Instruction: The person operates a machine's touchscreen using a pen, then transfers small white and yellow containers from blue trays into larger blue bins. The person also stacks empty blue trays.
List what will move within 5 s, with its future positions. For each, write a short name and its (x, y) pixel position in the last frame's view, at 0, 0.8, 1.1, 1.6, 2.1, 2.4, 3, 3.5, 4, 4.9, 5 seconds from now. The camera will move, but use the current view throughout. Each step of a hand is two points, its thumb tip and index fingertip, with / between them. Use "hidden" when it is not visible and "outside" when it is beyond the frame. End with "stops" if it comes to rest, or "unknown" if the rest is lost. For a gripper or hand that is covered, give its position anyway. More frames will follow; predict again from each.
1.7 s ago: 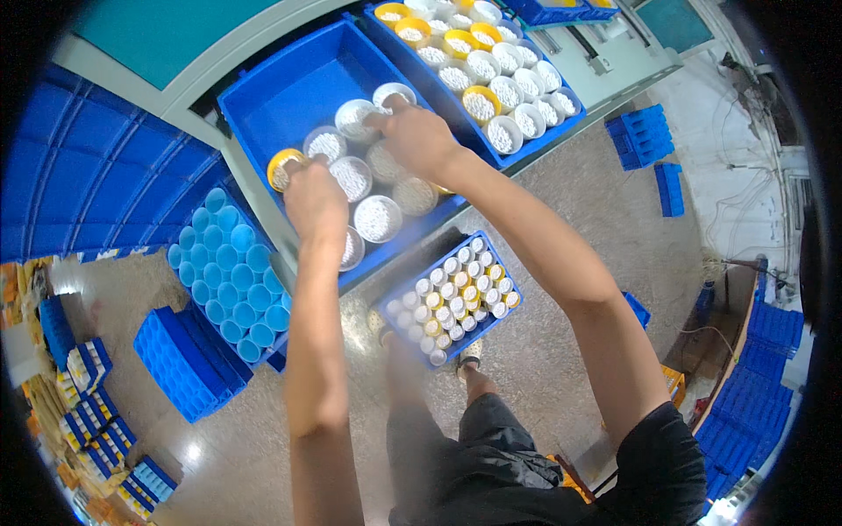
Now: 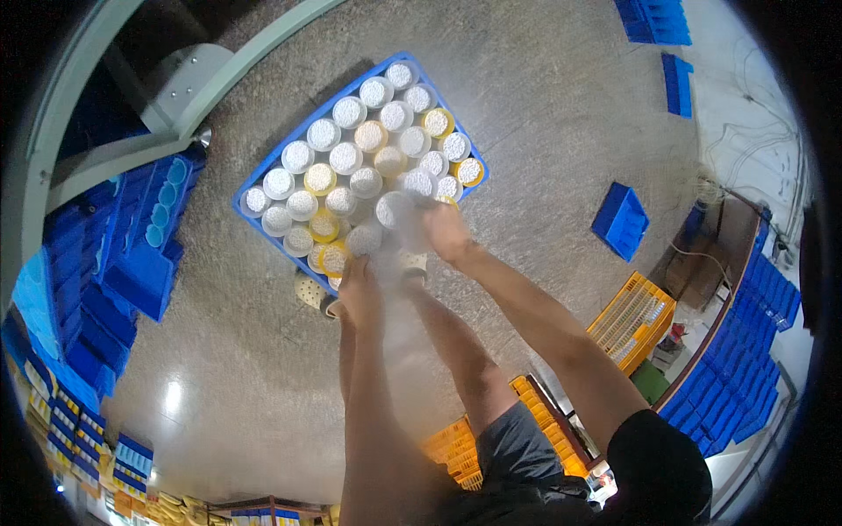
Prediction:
pair of white filled cups: hidden hidden hidden hidden hidden (108, 254) (398, 90) (405, 94) (411, 88) (424, 77) (424, 77)
white and yellow cup pair: hidden hidden hidden hidden hidden hidden (468, 140) (446, 141) (451, 138) (462, 134) (462, 134)
pair of white filled cups: hidden hidden hidden hidden hidden hidden hidden hidden hidden outside (394, 93)
pair of white filled cups: hidden hidden hidden hidden hidden hidden hidden hidden hidden (687, 127) (564, 204)
left hand: (367, 268)/(364, 258) (371, 249)/(358, 233) (357, 288)/(355, 287) unknown
right hand: (428, 228)/(414, 220) (400, 216)/(398, 209) (447, 256)/(426, 226) unknown

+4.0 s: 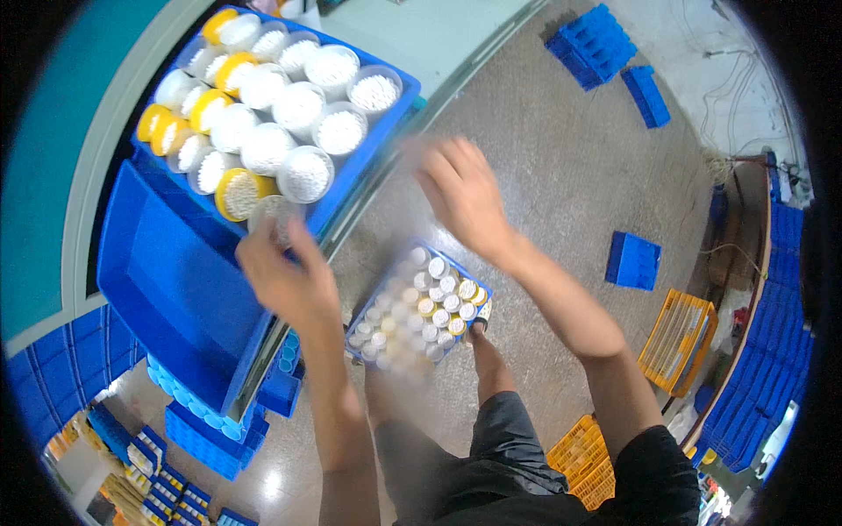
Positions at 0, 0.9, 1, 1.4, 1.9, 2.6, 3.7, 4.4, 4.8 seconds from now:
empty blue tray: (280, 391) (280, 391) (280, 391) (280, 391) (280, 391) (280, 391) (280, 391) (276, 407) (333, 459)
pair of white filled cups: (292, 195) (411, 347) (404, 326) (407, 288) (415, 281) stops
pair of white filled cups: (358, 110) (503, 315) (495, 333) (453, 311) (447, 303) stops
pair of translucent white cups: hidden hidden hidden hidden hidden hidden (233, 356) (261, 414) (364, 424)
left hand: (297, 227)/(290, 232) (408, 352)/(399, 359) (409, 327)/(402, 332) (406, 291)/(402, 293) (414, 293)/(409, 291) (359, 433)/(358, 431) (324, 411)/(329, 404) (303, 423)/(305, 422) (338, 488)/(338, 487)
right hand: (421, 183)/(416, 163) (510, 315)/(519, 315) (498, 332)/(505, 331) (456, 313)/(457, 319) (449, 303)/(450, 312) (445, 331)/(451, 330) (235, 359)/(235, 350) (263, 409)/(266, 405) (375, 421)/(376, 414)

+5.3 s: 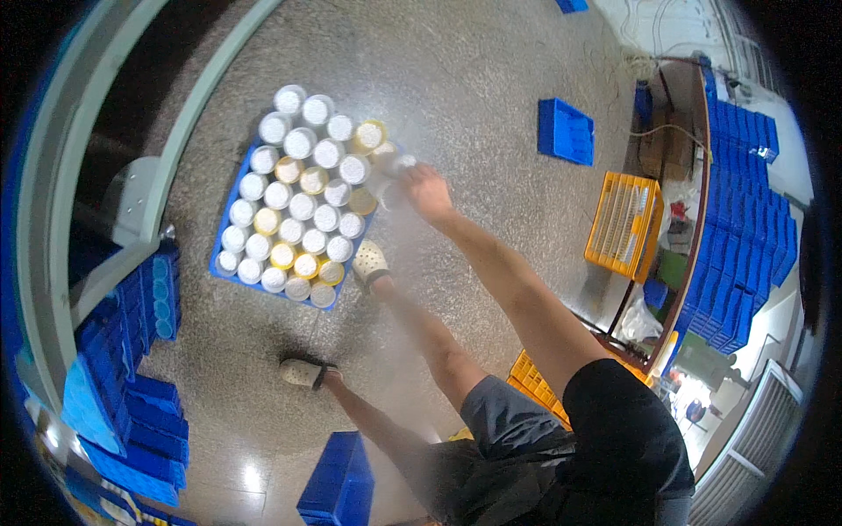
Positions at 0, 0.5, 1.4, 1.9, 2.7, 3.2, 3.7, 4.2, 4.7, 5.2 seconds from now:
empty blue tray: (338, 483) (365, 474) (364, 463) (598, 318) (698, 380) (752, 350) (730, 335) hidden hidden hidden
pair of translucent white cups: (395, 178) (382, 165) (393, 168) hidden hidden hidden hidden hidden hidden hidden
left hand: (349, 508)/(331, 509) (357, 510)/(333, 507) (340, 515)/(320, 505) (558, 392)/(541, 362) (617, 285)/(617, 264) (721, 336)/(729, 325) (729, 323)/(736, 316) (767, 404)/(768, 398) (777, 328)/(784, 303) unknown
right hand: (407, 186)/(404, 177) (383, 182)/(384, 182) (437, 270)/(436, 267) (583, 408)/(571, 388) (667, 393)/(667, 391) (746, 366)/(738, 366) (736, 339)/(736, 338) (732, 269)/(732, 271) (723, 200)/(723, 181) unknown

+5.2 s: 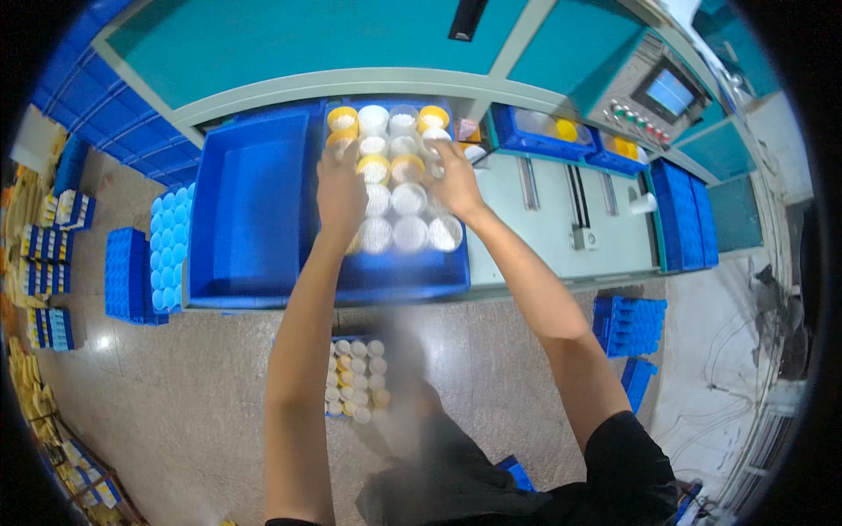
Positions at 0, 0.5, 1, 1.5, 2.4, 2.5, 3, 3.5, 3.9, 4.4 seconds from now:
large bunch of white and yellow cups: (389, 142) (388, 152) (398, 141) (330, 411) (323, 367) stops
bunch of eight filled cups: (392, 218) (392, 218) (392, 218) (392, 218) (392, 218) (392, 218) (392, 218) (392, 218) (395, 216) (393, 278)
left hand: (356, 180)/(355, 148) (364, 162)/(373, 133) (371, 166)/(381, 122) (321, 425)/(313, 405) (312, 378)/(310, 354) (311, 379)/(308, 354) (302, 383)/(295, 360) (345, 259)/(342, 234) (369, 213)/(373, 211) (362, 321)/(363, 303)
right hand: (423, 183)/(427, 149) (408, 171)/(405, 135) (457, 179)/(442, 116) (363, 428)/(350, 396) (332, 369)/(333, 352) (335, 361)/(337, 353) (333, 364)/(333, 357) (403, 291)/(397, 275) (431, 228)/(424, 209) (477, 289)/(468, 267)

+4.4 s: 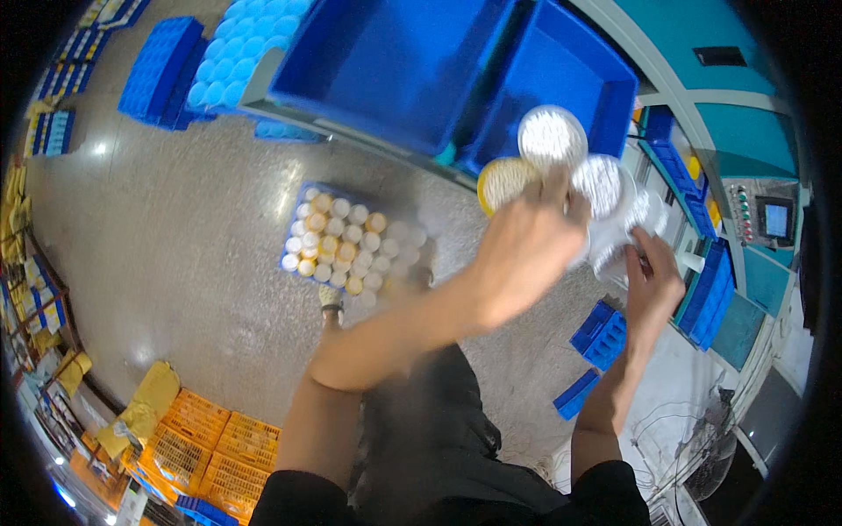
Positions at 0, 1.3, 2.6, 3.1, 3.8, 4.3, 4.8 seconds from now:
blue plastic tray: (388, 66) hidden (420, 34) (258, 411) outside outside outside
blue plastic tray: (559, 99) hidden (564, 116) (386, 180) outside outside outside
bunch of eight filled cups: (579, 197) (331, 279) hidden hidden hidden hidden hidden
left hand: (548, 224)/(558, 206) (311, 279)/(318, 269) (389, 55)/(385, 72) (319, 441)/(318, 432) (364, 524)/(363, 520) outside/(338, 525) outside
right hand: (628, 252)/(634, 230) (345, 287)/(349, 282) (531, 171)/(540, 152) (443, 223)/(454, 189) outside/(230, 517) outside outside

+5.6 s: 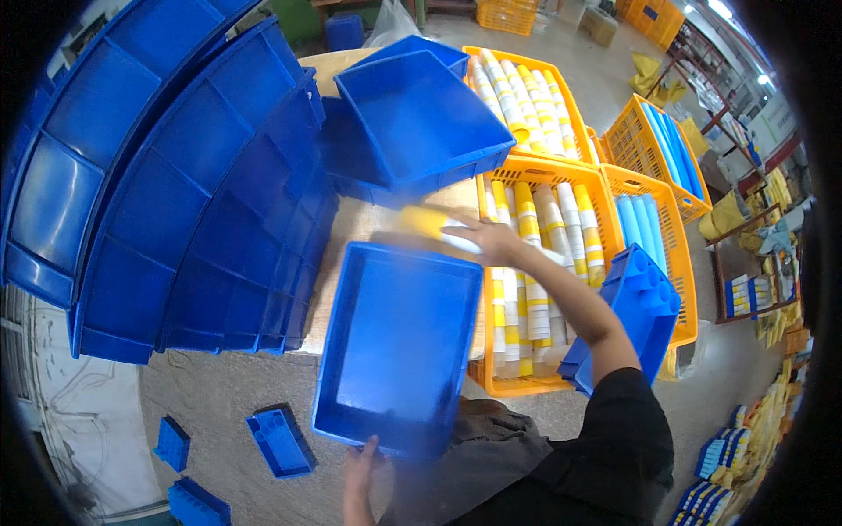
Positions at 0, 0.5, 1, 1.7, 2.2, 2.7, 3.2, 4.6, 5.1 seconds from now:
blue plastic tray: (399, 348) (400, 339) (407, 334) (401, 329) stops
stack of nested empty cups: (454, 231) (406, 360) (360, 406) (374, 377) (350, 367) (345, 366) (363, 374) (338, 383) (363, 384)
empty yellow cup: (421, 221) (381, 272) (384, 312) (435, 249) stops
empty white cup: hidden hidden hidden hidden (372, 281) (374, 256) stops
empty white cup: hidden hidden hidden hidden hidden (346, 283) (339, 266) stops
left hand: (371, 439)/(369, 436) (378, 306)/(393, 299) (345, 338)/(393, 340) (346, 322)/(395, 331) (343, 325)/(366, 343) (326, 339)/(360, 356) (349, 343)/(385, 357) (326, 372)/(353, 384) (351, 379)/(374, 387)
right hand: (473, 253)/(442, 230) (418, 347)/(413, 305) (455, 321)/(479, 286) (410, 264)/(383, 283) (369, 279)/(353, 295) (365, 292)/(348, 308) (398, 312)/(378, 320) (357, 329)/(341, 343) (398, 349)/(378, 351)

